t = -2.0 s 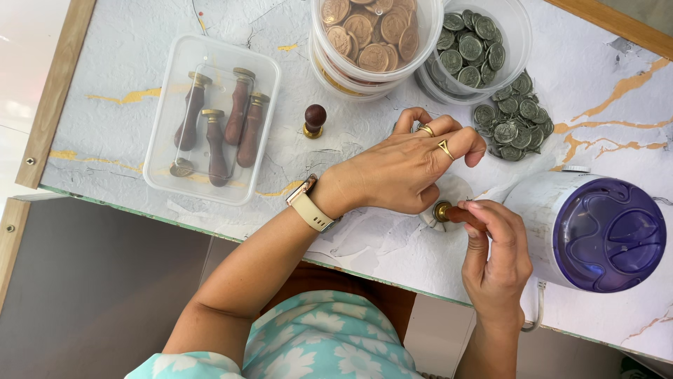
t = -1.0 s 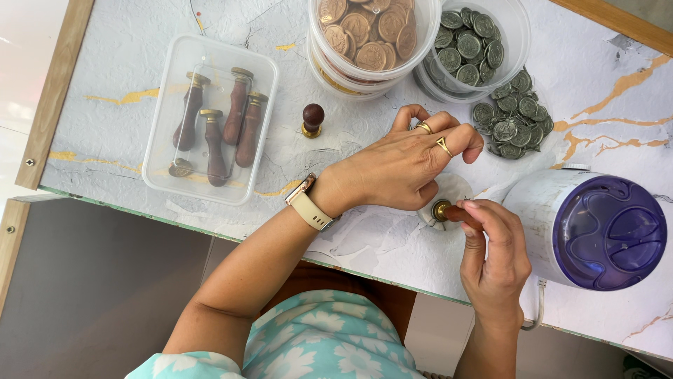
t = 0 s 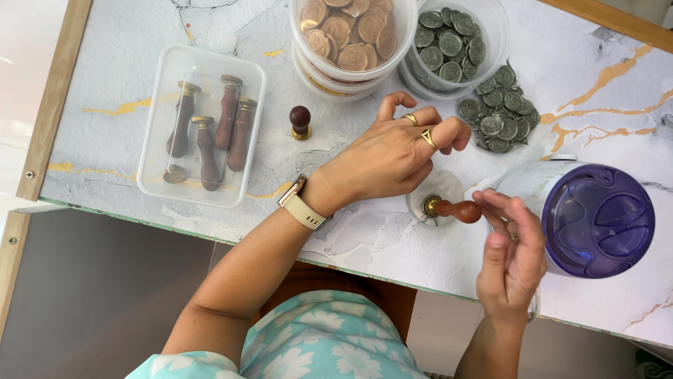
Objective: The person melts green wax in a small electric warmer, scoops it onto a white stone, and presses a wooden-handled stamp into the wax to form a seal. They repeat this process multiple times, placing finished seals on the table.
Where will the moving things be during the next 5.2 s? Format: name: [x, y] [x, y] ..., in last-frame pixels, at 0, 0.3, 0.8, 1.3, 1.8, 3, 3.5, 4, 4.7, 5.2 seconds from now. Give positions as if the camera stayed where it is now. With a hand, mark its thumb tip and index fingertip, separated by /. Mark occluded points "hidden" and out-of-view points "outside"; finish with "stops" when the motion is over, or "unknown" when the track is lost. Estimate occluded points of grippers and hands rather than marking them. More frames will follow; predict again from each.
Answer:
wooden-handled brass stamp: [453, 210] [453, 210] [456, 210] [454, 212] [454, 212] [450, 212] [454, 211] [456, 210] [528, 214] [546, 217]
left hand: [408, 151]/[453, 146] [442, 144]/[466, 138] [450, 140]/[481, 134] [449, 175]/[491, 138] [470, 174]/[469, 111] [481, 143]/[532, 144] [458, 150]/[525, 147] [450, 180]/[521, 137] [474, 189]/[510, 126] [490, 204]/[520, 125]
right hand: [499, 237]/[514, 203] [508, 217]/[533, 200] [455, 218]/[470, 193] [474, 237]/[510, 202] [451, 220]/[485, 191] [453, 214]/[456, 200] [457, 213]/[466, 199] [456, 212]/[463, 201] [526, 219]/[574, 211] [545, 218]/[605, 216]

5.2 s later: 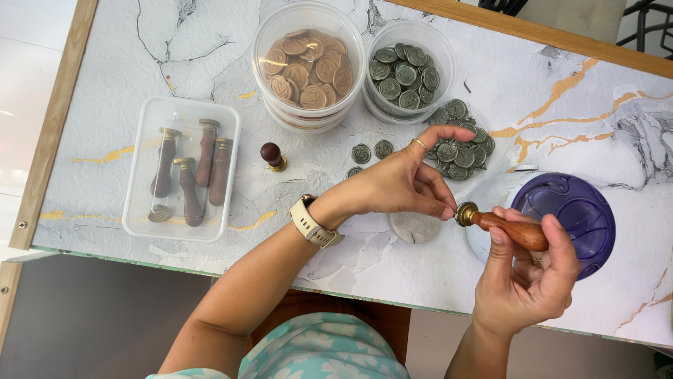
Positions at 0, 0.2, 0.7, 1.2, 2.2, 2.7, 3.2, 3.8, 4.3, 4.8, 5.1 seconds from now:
wooden-handled brass stamp: [502, 226] [509, 230] [487, 230] [484, 233] [498, 247] [483, 235] [473, 219] [475, 214] [457, 214] [466, 210] [461, 206]
green wax seal: [464, 214] [465, 217] [452, 220] [453, 222] [463, 235] [447, 218] [451, 192] [453, 188] [443, 185] stops
left hand: [450, 217]/[470, 143] [451, 220]/[474, 146] [446, 175]/[465, 129] [423, 184]/[440, 162] [460, 143]/[468, 143] [443, 184]/[456, 169] [441, 179]/[457, 144] [440, 191]/[458, 138] [440, 188]/[455, 131] [443, 193]/[450, 127] [440, 181]/[448, 127]
right hand: [501, 227]/[551, 221] [507, 235]/[563, 229] [485, 236]/[522, 223] [478, 235]/[516, 229] [494, 246]/[536, 240] [479, 240]/[520, 238] [471, 222]/[498, 219] [468, 211]/[497, 219] [452, 216]/[451, 226] [459, 212]/[473, 218] [460, 215]/[469, 221]

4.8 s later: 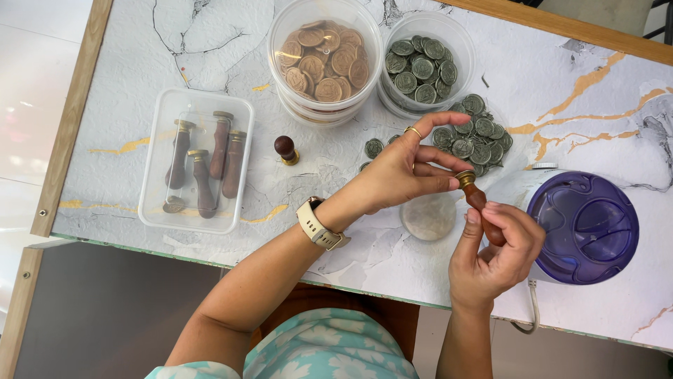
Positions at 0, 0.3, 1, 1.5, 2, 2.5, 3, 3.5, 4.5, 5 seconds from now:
wooden-handled brass stamp: [481, 204] [476, 200] [485, 201] [479, 199] [473, 195] [473, 194] [523, 227] [498, 220] [479, 212] [479, 212]
green wax seal: [464, 175] [460, 175] [461, 176] [457, 173] [453, 172] [451, 171] [445, 169] [429, 159] [419, 159] [402, 163]
left hand: [457, 187]/[466, 119] [454, 175]/[465, 119] [455, 181]/[459, 119] [447, 177]/[461, 120] [449, 172]/[462, 124] [447, 170]/[459, 124] [438, 155]/[452, 125] [423, 160]/[441, 117] [420, 155]/[429, 100] [378, 160]/[406, 130]
right hand: [474, 206]/[488, 213] [474, 210]/[483, 215] [490, 207]/[506, 205] [476, 204]/[489, 209] [473, 204]/[482, 211] [475, 202]/[481, 213] [530, 235]/[552, 247] [494, 213]/[508, 204] [486, 217]/[517, 199] [486, 221]/[511, 206]

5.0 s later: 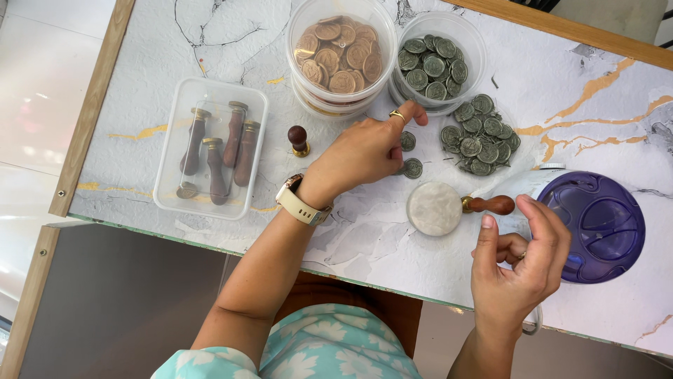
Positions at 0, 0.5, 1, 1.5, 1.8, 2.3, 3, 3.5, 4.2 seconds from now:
green wax seal: [413, 157] [398, 161] [398, 161] [398, 161] [398, 161] [400, 167] [409, 155] [423, 147] [411, 150]
left hand: [390, 155]/[419, 125] [372, 144]/[412, 114] [383, 142]/[412, 103] [383, 148]/[399, 131] [394, 159]/[394, 146] [391, 148]/[395, 143] [400, 148]/[426, 114] [409, 150]/[433, 100] [404, 142]/[426, 93]
right hand: [496, 216]/[522, 201] [470, 224]/[449, 197] [414, 206]/[391, 170] [434, 190]/[412, 156] [428, 183]/[416, 158] [402, 175]/[409, 159] [415, 158]/[419, 150] [418, 155]/[429, 142] [452, 142]/[436, 127]

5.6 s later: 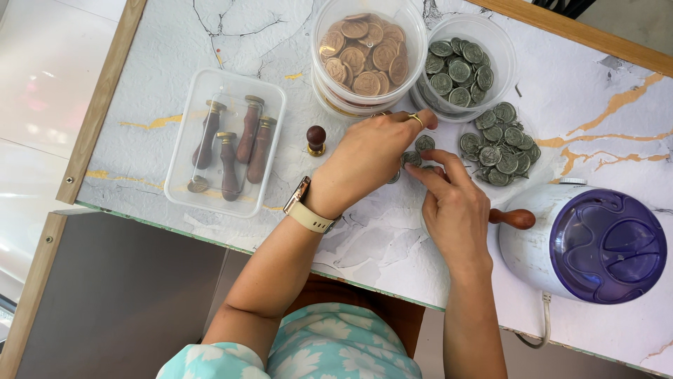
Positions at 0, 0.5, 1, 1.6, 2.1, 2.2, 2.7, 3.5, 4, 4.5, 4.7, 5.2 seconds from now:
green wax seal: [411, 159] [411, 159] [415, 161] [445, 161] hidden hidden hidden hidden hidden hidden hidden hidden
left hand: [386, 148]/[428, 125] [374, 166]/[420, 136] [403, 173]/[423, 111] [381, 155]/[426, 116] [393, 154]/[435, 129] [410, 168]/[444, 148] [412, 183]/[435, 172] [429, 169]/[469, 157] [476, 148]/[505, 146] [487, 130]/[549, 127] [453, 148]/[522, 149] [496, 132]/[557, 126]
right hand: [437, 173]/[407, 173] [410, 167]/[426, 160] [419, 168]/[423, 154] [458, 163]/[455, 148] [455, 188]/[443, 155] [477, 203]/[459, 177] [548, 271]/[536, 249] [582, 295]/[573, 272] [595, 302]/[593, 282] [590, 306]/[585, 285] [584, 306]/[580, 287] [581, 305]/[577, 286]

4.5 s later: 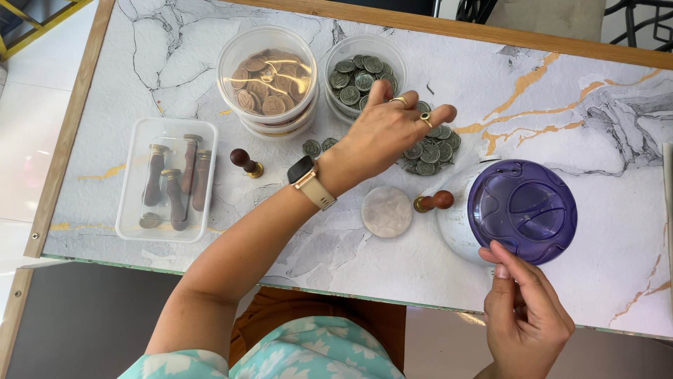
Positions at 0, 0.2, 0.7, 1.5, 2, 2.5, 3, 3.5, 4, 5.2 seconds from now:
purple wax warmer lid: [523, 212] [523, 212] [523, 212] [523, 212] [523, 212] [523, 212] [516, 208] [545, 207] [528, 156] [532, 161]
metal wax spoon: hidden hidden hidden hidden hidden hidden hidden hidden [539, 227] [531, 215]
left hand: [399, 126]/[443, 113] [373, 147]/[426, 136] [406, 126]/[449, 111] [437, 78]/[438, 82] [438, 125]/[436, 135] [414, 146]/[444, 133] [391, 162]/[422, 147] [392, 172]/[430, 167] [408, 174]/[442, 166] [446, 153]/[451, 143]
right hand: [505, 266]/[497, 247] [501, 267]/[493, 250] [496, 266]/[488, 249] [499, 270]/[489, 251] [495, 265]/[485, 248] [500, 269]/[492, 250] [473, 239]/[518, 179] [511, 235]/[567, 176] [518, 169]/[517, 132] [535, 219]/[552, 201]

